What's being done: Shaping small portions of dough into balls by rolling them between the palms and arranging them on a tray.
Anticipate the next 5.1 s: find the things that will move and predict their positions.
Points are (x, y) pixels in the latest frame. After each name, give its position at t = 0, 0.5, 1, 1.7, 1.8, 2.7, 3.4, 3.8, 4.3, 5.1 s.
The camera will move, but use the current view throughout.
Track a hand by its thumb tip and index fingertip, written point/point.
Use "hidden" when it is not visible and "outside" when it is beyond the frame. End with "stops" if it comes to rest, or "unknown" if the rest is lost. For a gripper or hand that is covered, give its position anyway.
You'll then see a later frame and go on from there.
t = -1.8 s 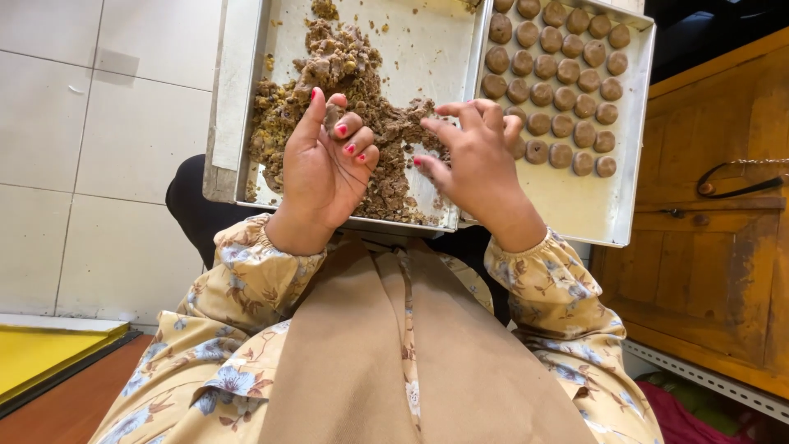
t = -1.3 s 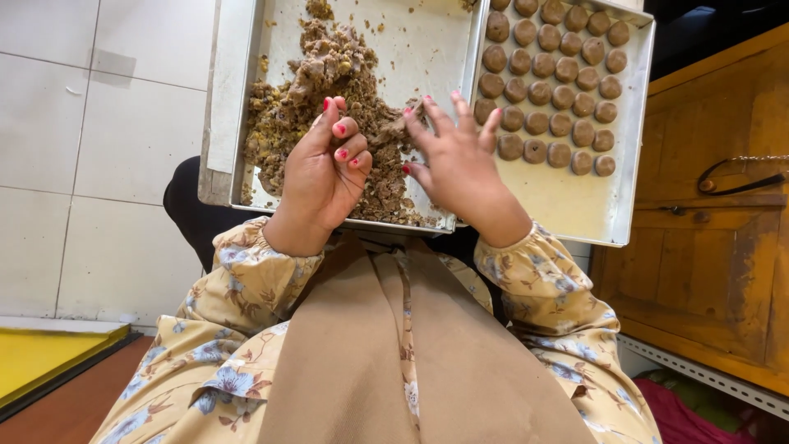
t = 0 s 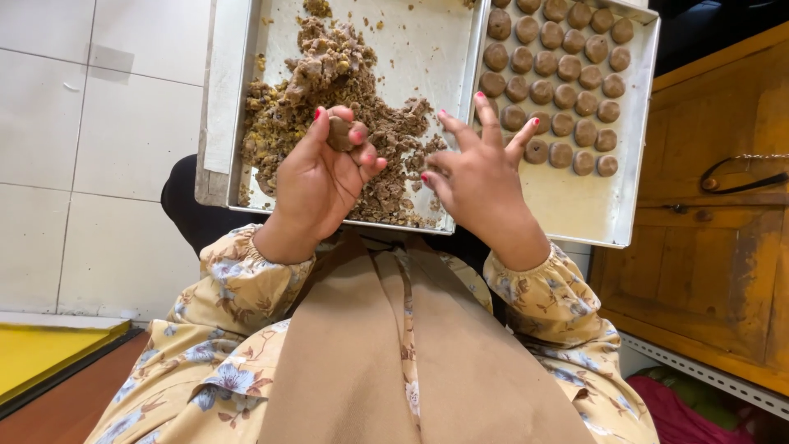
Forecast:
small brown dough ball: (341, 133) (339, 142) (360, 145) (390, 149) (394, 154) (410, 156) (416, 161) (426, 163) (429, 167) (430, 182)
left hand: (319, 114)/(347, 115) (329, 127)/(333, 113) (354, 138)/(365, 138) (382, 157)/(397, 98) (396, 165)/(416, 108) (422, 173)/(421, 126) (421, 164)/(436, 151) (433, 184)/(425, 139) (423, 179)/(428, 156) (426, 178)/(440, 166)
right hand: (424, 174)/(429, 165) (417, 178)/(415, 160) (414, 171)/(415, 164) (431, 165)/(434, 156) (436, 159)/(439, 152) (415, 168)/(422, 161) (422, 182)/(443, 154) (423, 176)/(435, 156) (421, 181)/(433, 161) (416, 194)/(436, 166)

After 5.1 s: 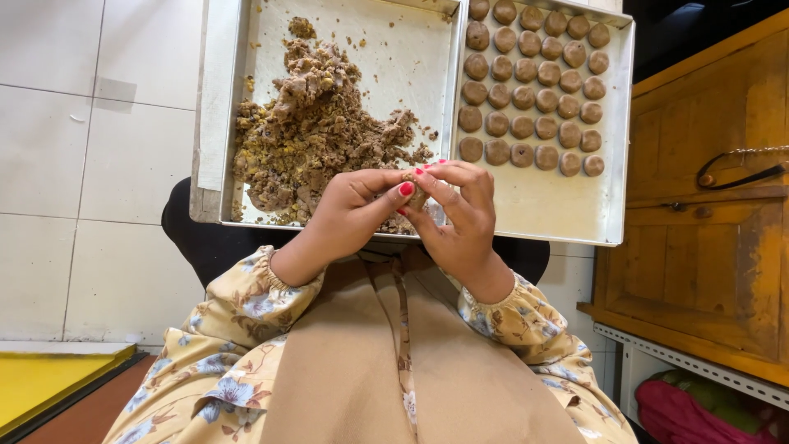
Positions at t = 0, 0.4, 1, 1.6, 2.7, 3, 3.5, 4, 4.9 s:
small brown dough ball: (413, 190) (412, 186) (412, 186) (415, 179) (416, 181) (413, 185) (370, 193) (372, 204) hidden
left hand: (408, 187)/(421, 175) (406, 184)/(409, 168) (406, 186)/(409, 167) (420, 194)/(415, 161) (425, 194)/(419, 167) (410, 190)/(409, 176) (349, 135)/(378, 136) (356, 147)/(371, 136) (343, 206)/(377, 146)
right hand: (401, 203)/(417, 174) (401, 204)/(420, 173) (408, 200)/(421, 176) (418, 185)/(416, 170) (415, 191)/(424, 171) (403, 202)/(422, 171) (373, 211)/(379, 179) (376, 207)/(390, 177) (342, 259)/(348, 159)

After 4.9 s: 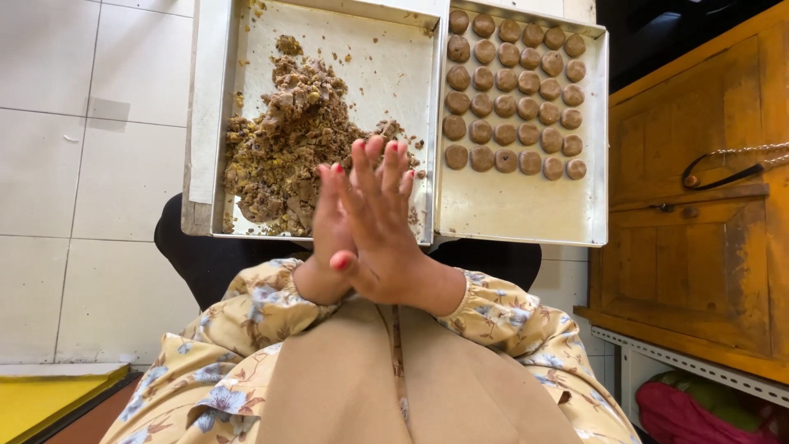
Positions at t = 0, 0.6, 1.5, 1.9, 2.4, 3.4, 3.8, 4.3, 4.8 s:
small brown dough ball: hidden hidden hidden (356, 230) (363, 217) (349, 226) (362, 219) (359, 216) (377, 217)
left hand: (332, 214)/(364, 155) (301, 240)/(327, 158) (303, 189)/(350, 131) (221, 195)/(271, 109) (265, 182)/(316, 109) (255, 158)/(316, 96) (273, 157)/(329, 105) (314, 154)/(347, 117) (310, 160)/(371, 120)
right hand: (332, 265)/(336, 169) (357, 242)/(352, 154) (351, 268)/(352, 186) (360, 239)/(364, 167) (382, 207)/(395, 142) (356, 253)/(361, 193) (372, 235)/(375, 188) (365, 269)/(361, 212) (385, 230)/(377, 204)

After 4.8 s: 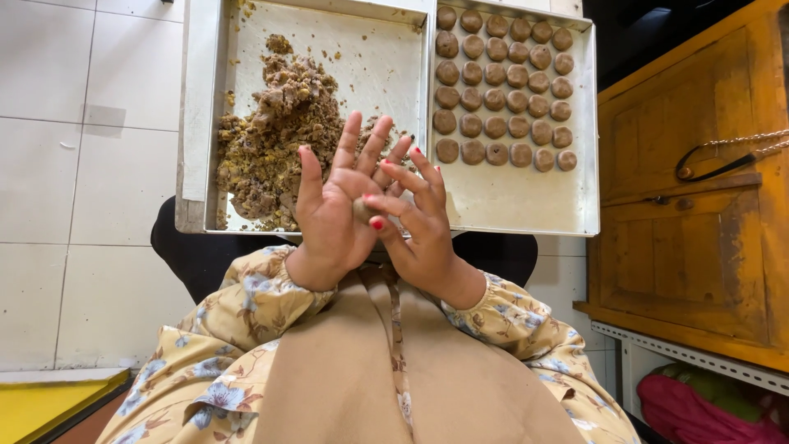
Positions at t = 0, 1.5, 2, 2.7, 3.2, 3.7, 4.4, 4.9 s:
small brown dough ball: (366, 208) (368, 209) (360, 206) (361, 217) (364, 220) (359, 214) (385, 214) (375, 195)
left hand: (298, 152)/(359, 112) (328, 138)/(385, 116) (314, 138)/(368, 110) (315, 140)/(381, 118) (305, 148)/(380, 112) (282, 149)/(355, 97) (301, 148)/(384, 111) (312, 140)/(386, 107)
right hand: (374, 221)/(366, 195) (382, 217)/(372, 184) (375, 236)/(361, 198) (372, 247)/(358, 206) (375, 253)/(361, 206) (378, 257)/(362, 206) (403, 213)/(377, 210) (394, 227)/(379, 187)

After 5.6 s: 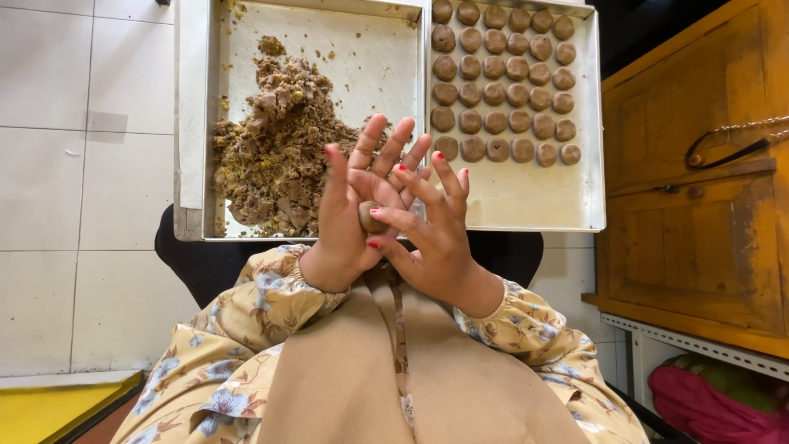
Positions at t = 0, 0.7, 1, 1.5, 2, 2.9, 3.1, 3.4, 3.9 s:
left hand: (327, 148)/(381, 121) (346, 158)/(387, 137) (329, 154)/(383, 136) (317, 149)/(372, 127) (314, 147)/(371, 124) (305, 156)/(372, 122) (319, 153)/(387, 128) (324, 155)/(397, 126) (336, 154)/(389, 128)
right hand: (376, 234)/(376, 215) (382, 229)/(385, 204) (377, 234)/(371, 217) (377, 245)/(370, 226) (376, 259)/(362, 221) (376, 240)/(378, 208) (391, 219)/(384, 195) (388, 227)/(391, 200) (389, 256)/(385, 205)

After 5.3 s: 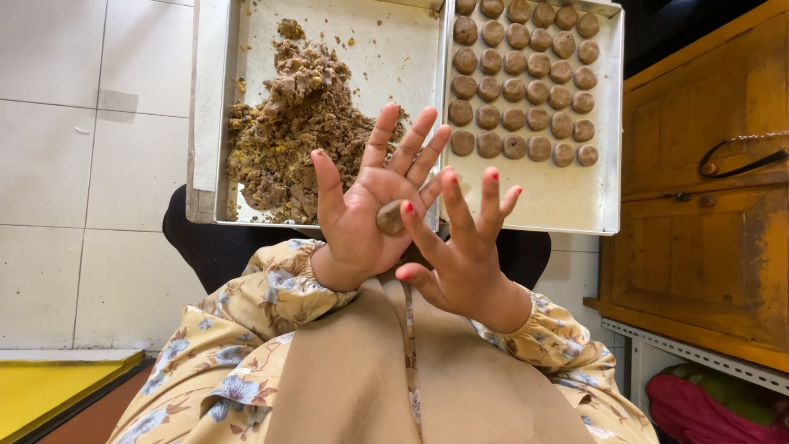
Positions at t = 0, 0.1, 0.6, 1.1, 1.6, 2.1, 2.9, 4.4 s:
small brown dough ball: (393, 217) (395, 219) (387, 220) (387, 219) (392, 222) (391, 219) (394, 227) (409, 219)
left hand: (315, 157)/(395, 109) (312, 162)/(394, 108) (301, 166)/(380, 109) (291, 170)/(374, 107) (294, 181)/(374, 108) (290, 177)/(372, 104) (296, 193)/(375, 112) (327, 159)/(407, 116)
right hand: (404, 280)/(403, 211) (390, 274)/(388, 212) (402, 272)/(396, 204) (425, 256)/(429, 191) (407, 285)/(402, 216) (424, 269)/(424, 203) (438, 262)/(416, 199) (414, 269)/(395, 224)

